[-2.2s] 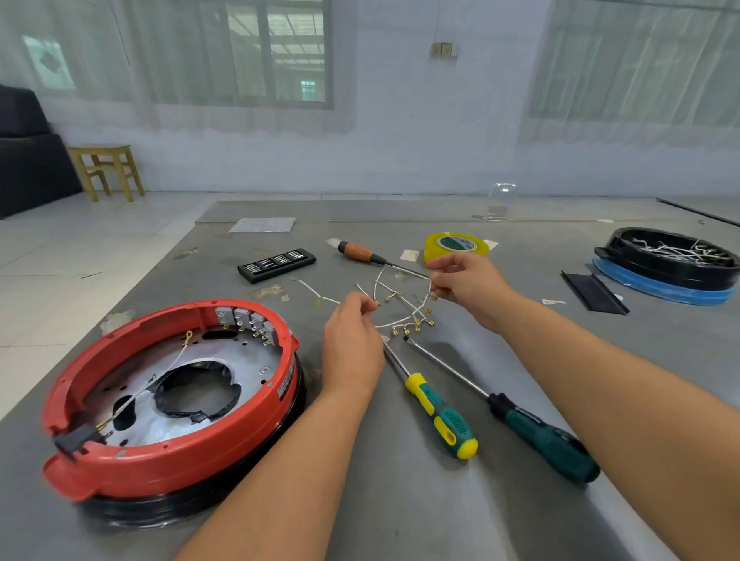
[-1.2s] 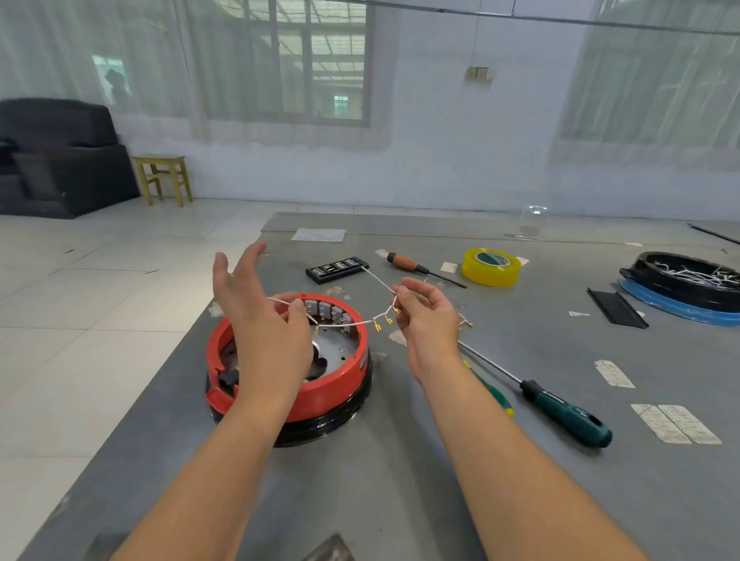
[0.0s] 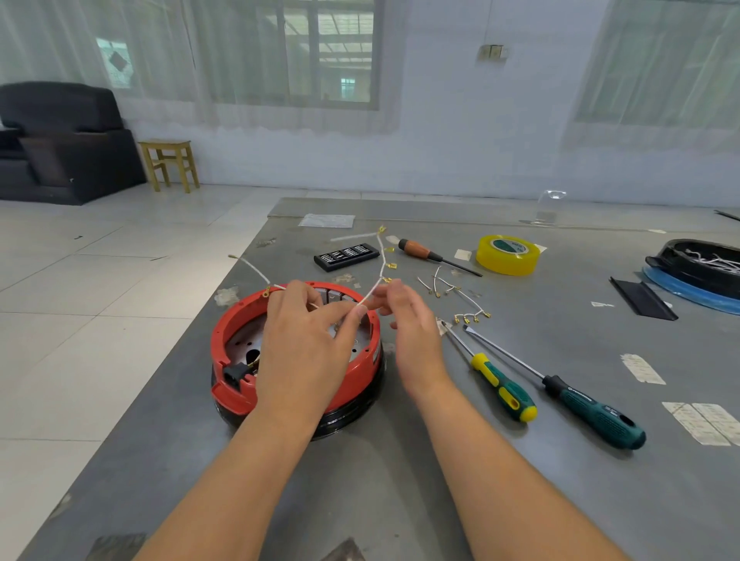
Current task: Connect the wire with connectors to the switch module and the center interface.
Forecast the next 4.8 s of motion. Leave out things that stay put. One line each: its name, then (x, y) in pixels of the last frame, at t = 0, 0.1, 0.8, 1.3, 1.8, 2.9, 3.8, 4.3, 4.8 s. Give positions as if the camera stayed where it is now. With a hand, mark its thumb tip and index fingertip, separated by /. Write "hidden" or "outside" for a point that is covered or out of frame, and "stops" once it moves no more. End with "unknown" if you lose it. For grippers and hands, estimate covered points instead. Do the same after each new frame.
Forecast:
white wire with brass connectors: (370, 294) (371, 306) (411, 314) (403, 329) (415, 303) (386, 299) (382, 282) (394, 265) (370, 297)
left hand: (356, 307)/(353, 301) (362, 315)/(358, 304) (316, 271)/(325, 278) (323, 305)/(341, 311) (366, 309)/(367, 313) (312, 333)/(316, 309) (307, 321)/(304, 329) (307, 326)/(310, 332) (294, 338)/(294, 351)
right hand: (391, 282)/(372, 294) (374, 288)/(361, 300) (392, 289)/(379, 295) (377, 310)/(370, 321) (407, 285)/(396, 292) (375, 293)/(374, 294) (379, 264)/(375, 285) (383, 281)/(381, 277) (364, 295)/(362, 319)

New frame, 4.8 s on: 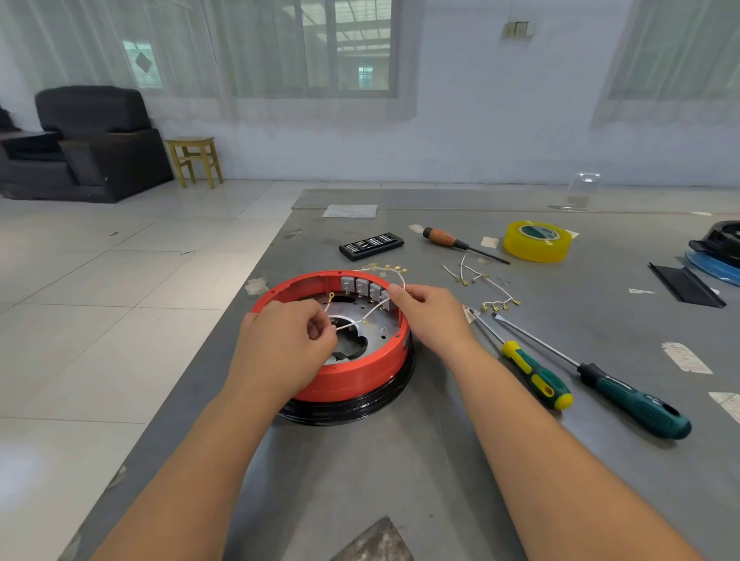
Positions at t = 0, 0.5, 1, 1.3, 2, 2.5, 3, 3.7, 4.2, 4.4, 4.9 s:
white wire with brass connectors: (399, 285) (392, 297) (361, 312) (360, 313) (357, 318) (352, 315) (359, 288) (379, 233) (378, 236) (374, 239) (374, 279)
left hand: (326, 324)/(326, 337) (320, 323)/(321, 332) (315, 316)/(320, 321) (315, 316)/(321, 322) (278, 303)/(288, 297) (325, 323)/(321, 319) (317, 311)/(317, 316) (296, 296)/(302, 300) (287, 301)/(297, 309) (284, 300)/(294, 309) (295, 318)/(302, 320)
right hand: (392, 283)/(390, 307) (361, 287)/(364, 289) (333, 318)/(330, 318) (331, 319)/(327, 319) (331, 320)/(329, 323) (330, 315)/(328, 324) (408, 297)/(398, 254) (420, 270)/(418, 269) (426, 247)/(420, 248) (414, 253)/(410, 253) (385, 304)/(423, 253)

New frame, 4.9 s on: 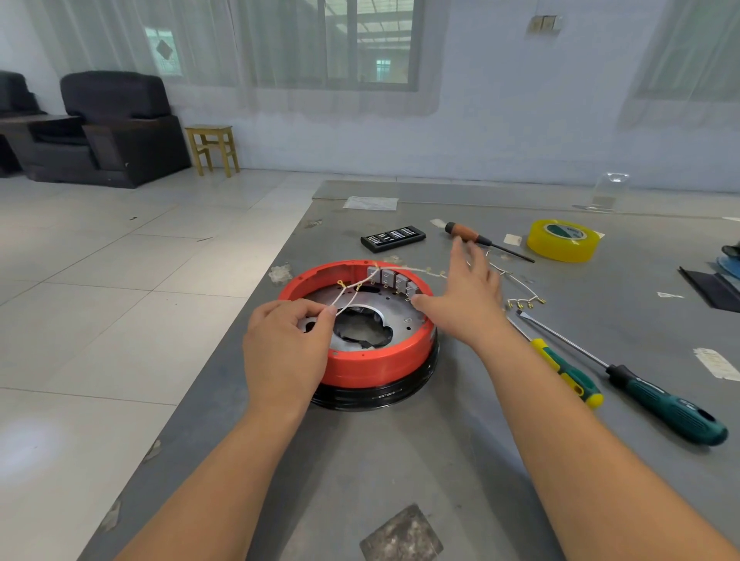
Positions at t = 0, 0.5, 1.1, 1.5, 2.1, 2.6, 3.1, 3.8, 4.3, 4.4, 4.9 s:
red and black round appliance base: (360, 334) (360, 334) (351, 333) (349, 334) (352, 333) (365, 332) (385, 319) (386, 303) (385, 304) (385, 304) (391, 314)
white wire with brass connectors: (405, 270) (427, 281) (423, 282) (415, 281) (408, 281) (424, 287) (450, 283) (457, 280) (454, 281) (454, 281) (456, 289)
left hand: (325, 305)/(332, 307) (326, 299)/(331, 304) (275, 306)/(293, 288) (297, 354)/(310, 326) (299, 349)/(308, 324) (315, 330)/(316, 324) (331, 319)/(321, 302) (320, 315)/(312, 288) (319, 315)/(311, 290) (318, 315)/(311, 289) (317, 307)/(317, 294)
right hand: (412, 296)/(451, 246) (334, 305)/(330, 305) (327, 307)/(328, 308) (328, 320)/(329, 320) (323, 326)/(320, 327) (331, 325)/(331, 327) (343, 311)/(344, 310) (346, 301)/(351, 302) (337, 299)/(340, 303) (336, 298)/(338, 300) (344, 301)/(342, 304)

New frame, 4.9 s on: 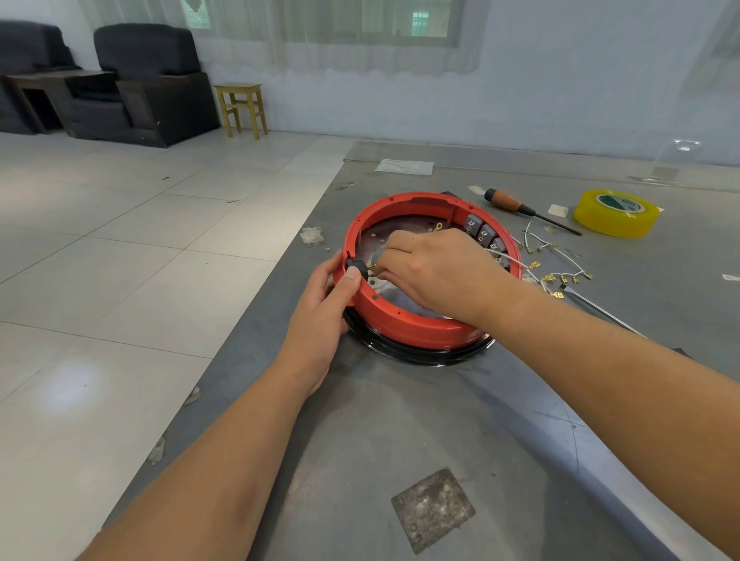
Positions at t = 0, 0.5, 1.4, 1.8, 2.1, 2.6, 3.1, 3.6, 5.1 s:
red and black round appliance base: (430, 279) (420, 300) (418, 303) (418, 304) (418, 303) (417, 304) (414, 299) (415, 303) (418, 221)
white wire with brass connectors: (504, 256) (506, 275) (524, 278) (522, 279) (521, 280) (520, 280) (463, 267) (436, 285) (436, 285)
left hand: (353, 268)/(352, 255) (341, 272)/(348, 269) (340, 272)/(349, 269) (341, 272)/(348, 272) (338, 272)/(347, 273) (338, 273)/(348, 274) (326, 257)/(348, 268) (369, 292)/(344, 251) (373, 270)/(377, 269)
right hand: (382, 262)/(379, 265) (364, 267)/(359, 265) (380, 273)/(383, 274) (376, 270)/(375, 272) (377, 272)/(377, 277) (375, 271)/(374, 275) (426, 248)/(422, 248) (490, 245)/(471, 270) (468, 271)/(479, 261)

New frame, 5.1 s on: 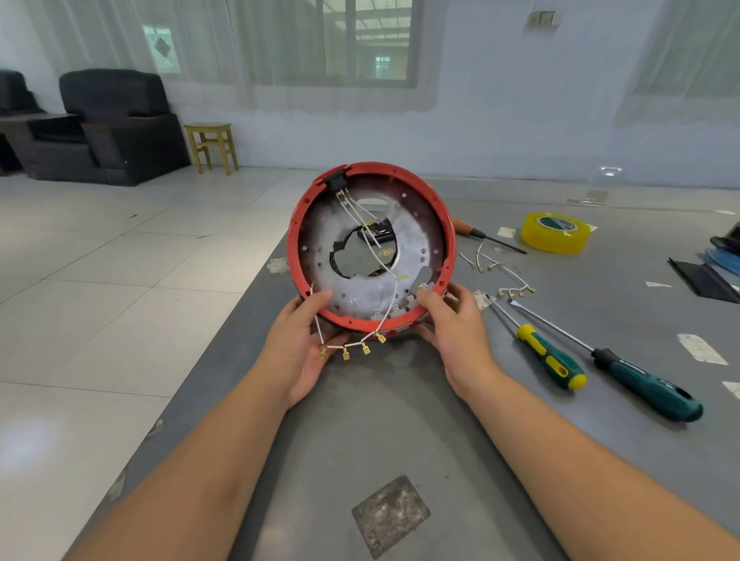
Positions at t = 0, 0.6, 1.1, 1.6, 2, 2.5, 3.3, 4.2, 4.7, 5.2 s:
red and black round appliance base: (371, 249) (380, 244) (394, 245) (394, 244) (388, 247) (375, 249) (379, 254) (384, 256) (377, 250) (388, 248)
white wire with brass connectors: (388, 310) (388, 310) (392, 298) (394, 294) (392, 295) (389, 299) (404, 290) (441, 274) (424, 277) (433, 261)
left hand: (332, 295)/(337, 295) (318, 290)/(303, 295) (323, 306)/(330, 299) (324, 305)/(319, 298) (320, 314)/(324, 289) (343, 296)/(338, 297) (347, 302)/(334, 299) (352, 303)/(336, 293) (348, 302)/(329, 290) (349, 308)/(328, 275)
right hand: (418, 291)/(430, 282) (418, 289)/(429, 282) (428, 287)/(444, 280) (428, 285)/(445, 281) (423, 284)/(440, 286) (412, 285)/(425, 287) (410, 267)/(411, 283) (445, 258)/(443, 245) (433, 270)/(432, 252) (360, 299)/(367, 294)

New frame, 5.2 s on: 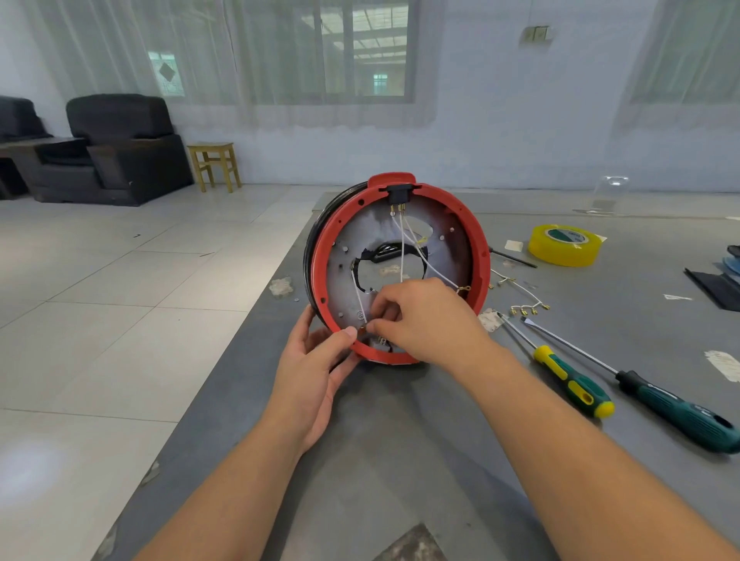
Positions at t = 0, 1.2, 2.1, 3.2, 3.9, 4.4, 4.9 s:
red and black round appliance base: (395, 268) (382, 265) (384, 253) (398, 263) (401, 264) (409, 265) (410, 266)
white wire with brass connectors: (445, 283) (441, 311) (441, 311) (423, 339) (427, 331) (421, 335) (418, 323)
left hand: (356, 333)/(333, 298) (333, 316)/(317, 302) (395, 323)/(367, 303) (407, 355)/(375, 317) (410, 357)/(374, 313) (413, 359)/(375, 311) (414, 356)/(381, 310)
right hand: (368, 323)/(375, 318) (428, 281)/(391, 264) (429, 317)/(428, 308) (414, 325)/(405, 327) (425, 315)/(415, 317) (405, 320)/(402, 320) (406, 313)/(405, 315)

